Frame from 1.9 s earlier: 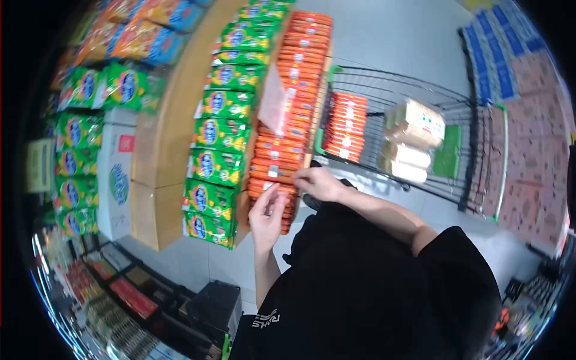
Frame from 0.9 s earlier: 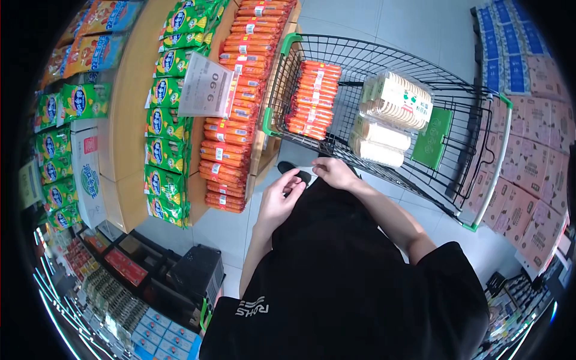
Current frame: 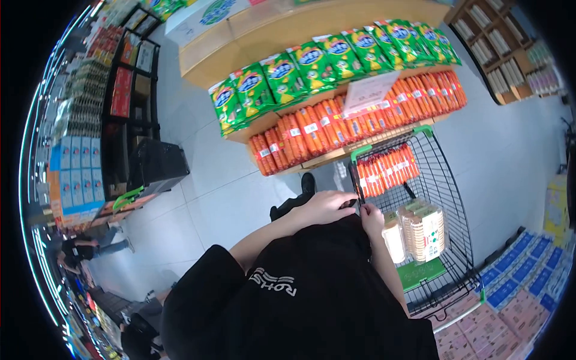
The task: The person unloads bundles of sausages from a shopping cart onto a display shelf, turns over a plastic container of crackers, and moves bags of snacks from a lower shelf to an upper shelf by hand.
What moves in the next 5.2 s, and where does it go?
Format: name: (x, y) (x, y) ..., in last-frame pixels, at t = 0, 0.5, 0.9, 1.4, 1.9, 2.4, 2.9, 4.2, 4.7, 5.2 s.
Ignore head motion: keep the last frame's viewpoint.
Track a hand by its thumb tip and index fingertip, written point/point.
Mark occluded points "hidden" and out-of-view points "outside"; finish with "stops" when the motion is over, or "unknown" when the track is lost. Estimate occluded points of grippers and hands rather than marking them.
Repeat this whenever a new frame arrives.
orange sausage bundle in red netting: (364, 180) (364, 180) (364, 180) (364, 180) (364, 180) (364, 180) (366, 184) (393, 175) (365, 170) (337, 174)
left hand: (353, 212)/(355, 197) (291, 167)/(292, 161) (291, 166)/(293, 163) (309, 178)/(312, 175) (352, 190)/(355, 186) (383, 169)/(376, 166) (371, 174)/(365, 167) (392, 148)/(412, 154) (369, 143)/(375, 129) (344, 153)/(349, 117)
right hand: (363, 207)/(364, 207) (335, 186)/(337, 183) (320, 185)/(322, 182) (333, 198)/(336, 195) (380, 202)/(378, 203) (368, 197)/(367, 200) (371, 186)/(368, 188) (399, 193)/(371, 184) (345, 201)/(386, 163) (335, 199)/(347, 162)

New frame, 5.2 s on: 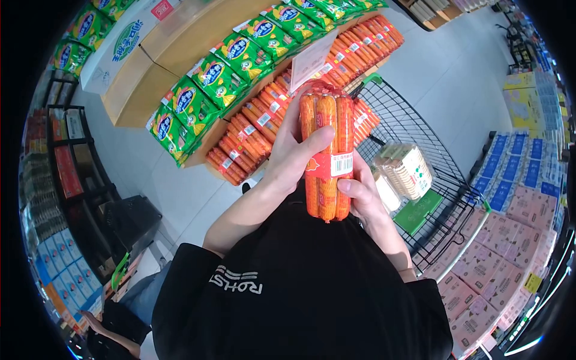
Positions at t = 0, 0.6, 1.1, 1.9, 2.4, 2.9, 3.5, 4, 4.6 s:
orange sausage bundle in red netting: (327, 155) (321, 151) (294, 154) (229, 154) (238, 153) (232, 149) stops
left hand: (331, 131)/(313, 91) (321, 138)/(291, 106) (283, 137)/(273, 113) (230, 156)/(225, 152) (234, 152)/(227, 154) (233, 151)/(234, 153) (245, 150)/(236, 145) (325, 170)/(324, 166) (345, 144)/(344, 141)
right hand: (339, 182)/(327, 138) (320, 165)/(322, 146) (287, 179)/(299, 133) (239, 179)/(240, 151) (267, 179)/(273, 169) (283, 178)/(288, 170) (328, 178)/(330, 171) (352, 167)/(349, 167) (352, 173)/(352, 173)

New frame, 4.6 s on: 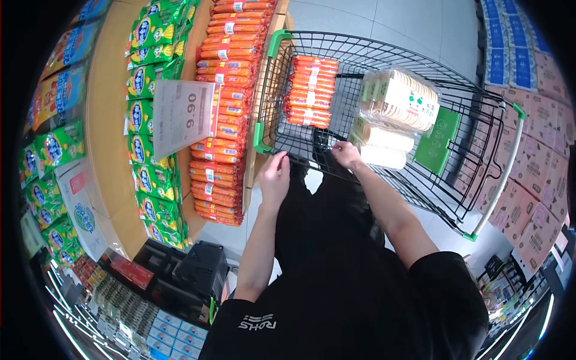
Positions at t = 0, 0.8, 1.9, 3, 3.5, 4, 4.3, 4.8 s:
orange sausage bundle in red netting: (308, 118) (309, 114) (317, 169) (204, 294) (203, 286) (208, 275) (229, 235) (198, 164)
left hand: (286, 157)/(284, 151) (299, 106)/(293, 105) (288, 160)/(270, 145) (175, 312)/(163, 273) (169, 300)/(164, 267) (172, 292)/(166, 259) (192, 236)/(199, 222) (197, 181)/(198, 172)
right hand: (333, 150)/(335, 148) (321, 111)/(328, 112) (347, 162)/(332, 153) (224, 321)/(200, 282) (225, 322)/(197, 275) (226, 308)/(200, 263) (231, 265)/(223, 226) (216, 186)/(195, 154)

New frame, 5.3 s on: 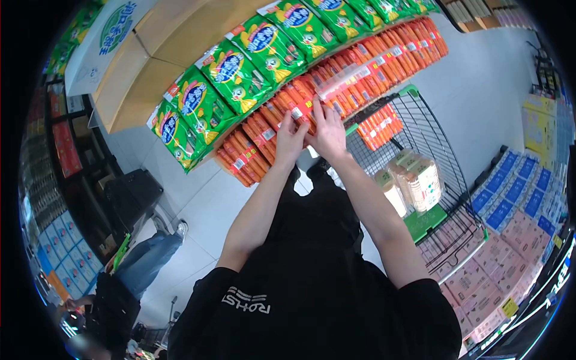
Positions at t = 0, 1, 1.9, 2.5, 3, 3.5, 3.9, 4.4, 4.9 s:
orange sausage bundle in red netting: (372, 133) (372, 133) (372, 136) (417, 167) (412, 207) (372, 223) (347, 231) (353, 218) (332, 194)
left hand: (308, 121)/(291, 108) (377, 172)/(376, 166) (375, 127)/(365, 119) (428, 151)/(425, 136) (434, 193)/(429, 177) (392, 220)/(385, 179) (349, 235)/(344, 175) (359, 219)/(353, 173) (322, 177)/(324, 159)
right hand: (307, 132)/(318, 99) (383, 161)/(379, 162) (387, 140)/(381, 143) (423, 182)/(420, 165) (421, 234)/(418, 194) (359, 258)/(393, 207) (351, 268)/(360, 216) (354, 250)/(369, 205) (331, 221)/(346, 184)

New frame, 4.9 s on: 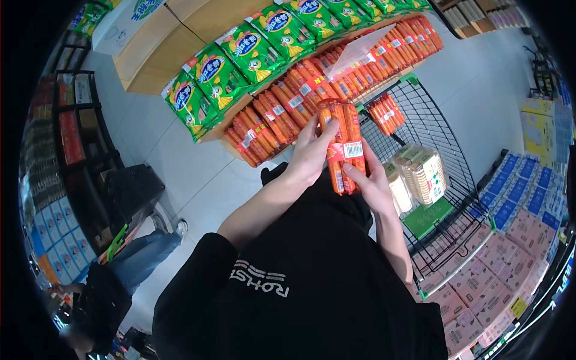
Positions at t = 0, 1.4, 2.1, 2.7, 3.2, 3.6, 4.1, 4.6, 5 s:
orange sausage bundle in red netting: (343, 147) (286, 100) (288, 100) (281, 106) stops
black wire shopping cart with green trim: (416, 180) (416, 180) (416, 180) (416, 180) (418, 177) (427, 178) (432, 171) (431, 157) (426, 153)
left hand: (334, 119)/(336, 109) (282, 98)/(276, 92) (286, 98)/(278, 92) (321, 119)/(319, 111) (366, 143)/(352, 130) (385, 140)/(376, 134) (390, 149)/(383, 129) (400, 120)/(392, 109) (399, 111)/(391, 100)
right hand: (345, 166)/(356, 137) (293, 120)/(304, 91) (295, 121)/(306, 90) (383, 162)/(388, 159) (382, 196)/(383, 186) (393, 192)/(390, 178) (398, 188)/(397, 176) (407, 170)/(405, 168) (406, 127)/(403, 133)

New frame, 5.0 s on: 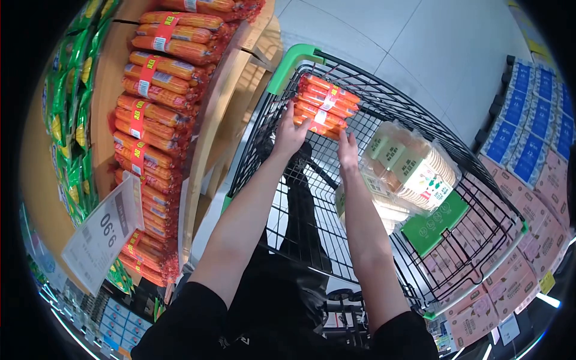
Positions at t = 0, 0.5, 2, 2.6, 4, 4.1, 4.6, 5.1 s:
orange sausage bundle in red netting: (320, 119) (323, 144) (197, 191) (151, 140) (166, 299) (166, 311) (168, 335) (210, 275)
left hand: (310, 120)/(291, 101) (307, 126)/(297, 123) (130, 238)/(143, 210) (124, 199)/(117, 184) (83, 341)/(76, 319) unknown
right hand: (343, 130)/(348, 131) (348, 149)/(348, 149) (167, 270)/(160, 207) (126, 191)/(118, 147) outside outside outside (196, 356)/(193, 344)

